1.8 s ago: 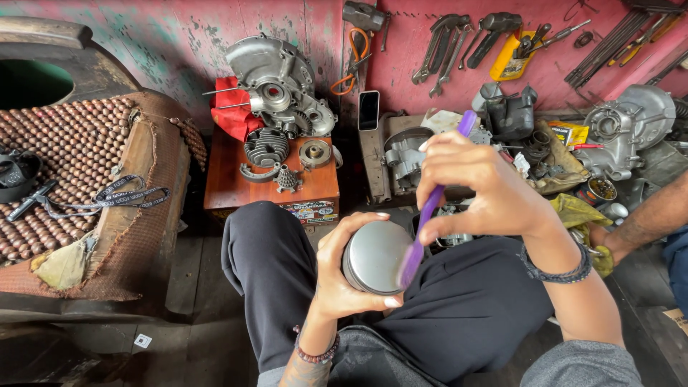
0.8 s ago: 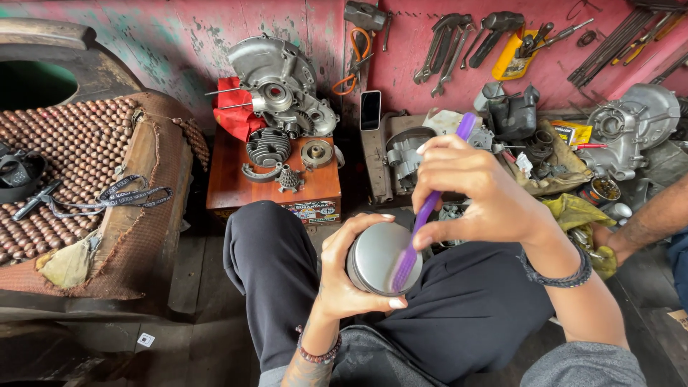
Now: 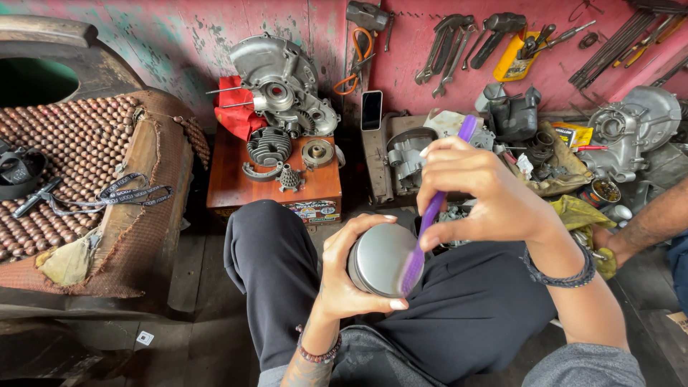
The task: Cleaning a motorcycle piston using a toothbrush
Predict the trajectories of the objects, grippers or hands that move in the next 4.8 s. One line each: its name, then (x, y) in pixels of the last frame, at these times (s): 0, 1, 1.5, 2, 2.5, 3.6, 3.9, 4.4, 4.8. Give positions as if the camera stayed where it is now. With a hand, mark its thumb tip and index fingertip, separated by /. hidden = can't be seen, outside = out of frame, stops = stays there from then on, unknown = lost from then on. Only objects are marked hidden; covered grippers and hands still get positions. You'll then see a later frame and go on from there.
purple toothbrush: (435, 204) (439, 199) (439, 189) (440, 186) (440, 190) (437, 204) stops
right hand: (420, 246)/(432, 214) (423, 242)/(435, 210) (420, 229)/(435, 201) (420, 227)/(436, 200) (418, 233)/(435, 203) (420, 249)/(433, 214) (419, 248)/(433, 215) (418, 243)/(429, 213) (417, 236)/(430, 208)

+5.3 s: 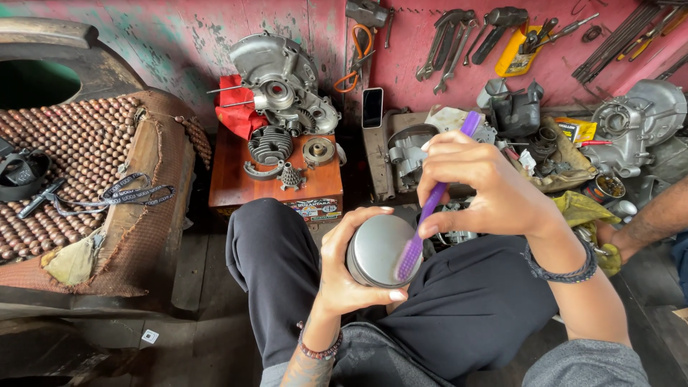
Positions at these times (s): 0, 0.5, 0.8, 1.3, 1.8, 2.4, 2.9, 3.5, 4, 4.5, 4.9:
purple toothbrush: (435, 197) (441, 190) (438, 197) (438, 186) (441, 178) (430, 191) (430, 183) (428, 182) (432, 172) (409, 170) (433, 199)
left hand: (410, 292)/(387, 213) (408, 295)/(387, 216) (408, 295)/(387, 217) (408, 295)/(386, 216) (408, 294)/(386, 215) (412, 298)/(390, 216) (413, 297)/(392, 218) (414, 299)/(393, 221) (406, 292)/(385, 214) (404, 293)/(382, 214) (400, 294)/(376, 224)
right hand: (419, 235)/(433, 206) (421, 229)/(437, 202) (420, 231)/(436, 205) (419, 220)/(434, 198) (419, 210)/(436, 190) (408, 226)/(425, 199) (404, 217)/(426, 195) (399, 214)/(427, 193) (442, 159)/(433, 172) (428, 180)/(411, 165) (443, 190)/(459, 208)

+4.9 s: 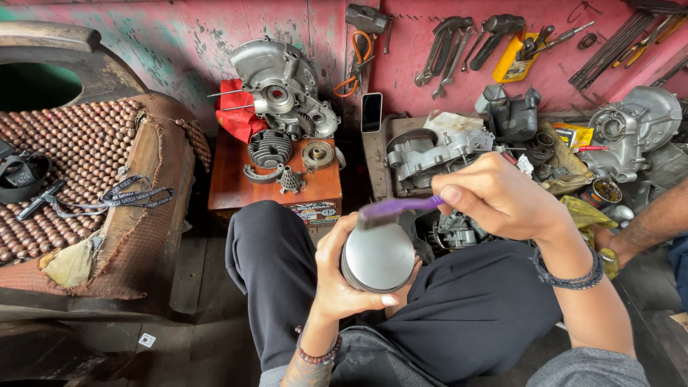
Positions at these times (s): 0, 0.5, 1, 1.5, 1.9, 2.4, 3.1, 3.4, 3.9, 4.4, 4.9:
silver metal piston: (377, 257) (376, 257) (378, 255) (370, 241) (363, 238) (360, 230) (359, 230) (354, 238) (352, 237) (335, 232) (329, 235)
purple toothbrush: (433, 202) (424, 198) (425, 215) (422, 200) (421, 199) (421, 207) (420, 206) (424, 203) (415, 218) (413, 210) (418, 192)
left hand: (401, 297)/(376, 227) (400, 296)/(376, 219) (404, 300)/(381, 215) (341, 233)/(383, 205) (341, 240)/(372, 202) (328, 228)/(358, 190) (335, 243)/(356, 196) (344, 256)/(358, 205) (344, 251)/(354, 193) (300, 245)/(329, 187) (306, 259)/(321, 193)
right hand: (443, 193)/(459, 211) (427, 190)/(433, 198) (411, 215)/(434, 207) (411, 208)/(429, 189) (416, 210)/(435, 188) (416, 219)/(435, 196) (419, 216)/(436, 194) (422, 217)/(434, 195) (415, 231)/(426, 204) (414, 226)/(422, 198) (416, 209)/(423, 187)

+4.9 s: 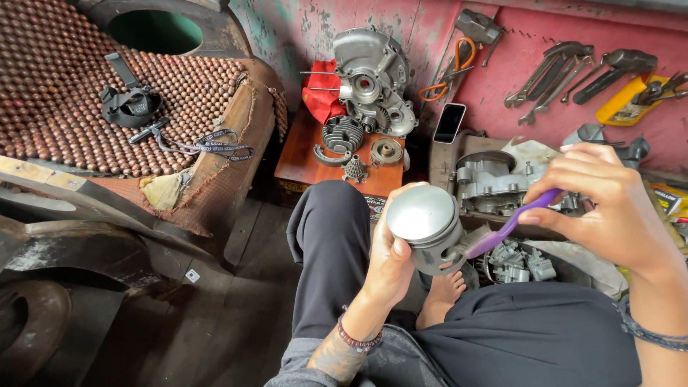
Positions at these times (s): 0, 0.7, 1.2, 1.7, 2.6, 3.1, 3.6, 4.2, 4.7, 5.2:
silver metal piston: (428, 228) (423, 227) (420, 228) (427, 228) (438, 237) (437, 237) (445, 245) (436, 240) (450, 250) (451, 251)
purple toothbrush: (523, 213) (518, 219) (506, 238) (512, 236) (525, 226) (517, 234) (522, 233) (519, 232) (523, 240) (536, 230)
left hand: (408, 244)/(423, 185) (392, 238)/(424, 187) (391, 243)/(418, 188) (415, 255)/(418, 183) (429, 272)/(431, 194) (428, 272)/(430, 194) (430, 273)/(449, 203) (407, 256)/(440, 195) (433, 274)/(453, 206) (469, 304)/(449, 210)
right hand: (516, 229)/(531, 208) (509, 239)/(527, 212) (504, 249)/(522, 226) (507, 247)/(529, 221) (516, 239)/(539, 213) (509, 245)/(535, 220) (514, 245)/(537, 220) (508, 246)/(533, 223) (514, 252)/(534, 229) (539, 226)/(549, 218)

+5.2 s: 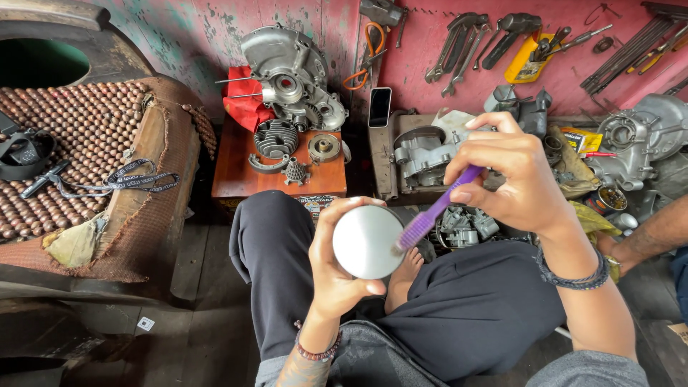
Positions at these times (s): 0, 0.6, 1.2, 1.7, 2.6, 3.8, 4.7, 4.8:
silver metal piston: (369, 242) (366, 239) (375, 249) (370, 247) (380, 251) stops
purple toothbrush: (443, 202) (432, 213) (440, 204) (443, 201) (433, 226) (435, 224) (445, 196) (444, 201)
left hand: (391, 290)/(362, 201) (401, 258)/(352, 202) (415, 277)/(366, 223) (409, 280)/(353, 215) (415, 281)/(373, 222) (420, 284)/(381, 225) stops
right hand: (442, 198)/(454, 188) (427, 221)/(446, 194) (435, 216)/(449, 190) (436, 212)/(455, 193) (429, 234)/(448, 211) (431, 231)/(452, 203) (436, 209)/(458, 189) (436, 213)/(457, 192)

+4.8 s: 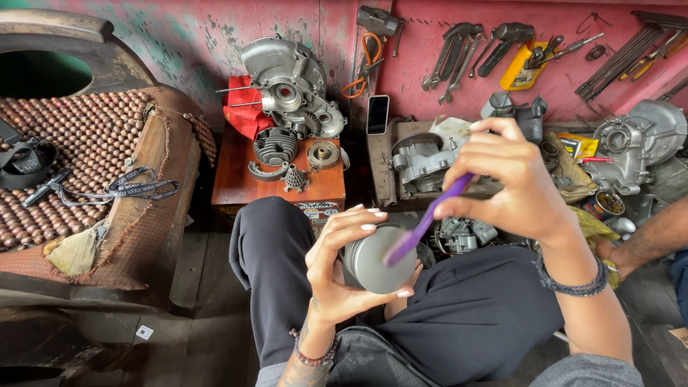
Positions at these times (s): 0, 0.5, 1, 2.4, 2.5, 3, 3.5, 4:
purple toothbrush: (439, 205) (429, 233) (430, 224) (431, 226) (435, 213) (436, 208) (433, 221) (435, 218)
right hand: (432, 217)/(451, 196) (428, 242)/(444, 211) (427, 232)/(444, 207) (428, 235)/(450, 213) (430, 223)/(454, 203) (432, 219)/(456, 200) (430, 229)/(450, 205) (431, 229)/(453, 206)

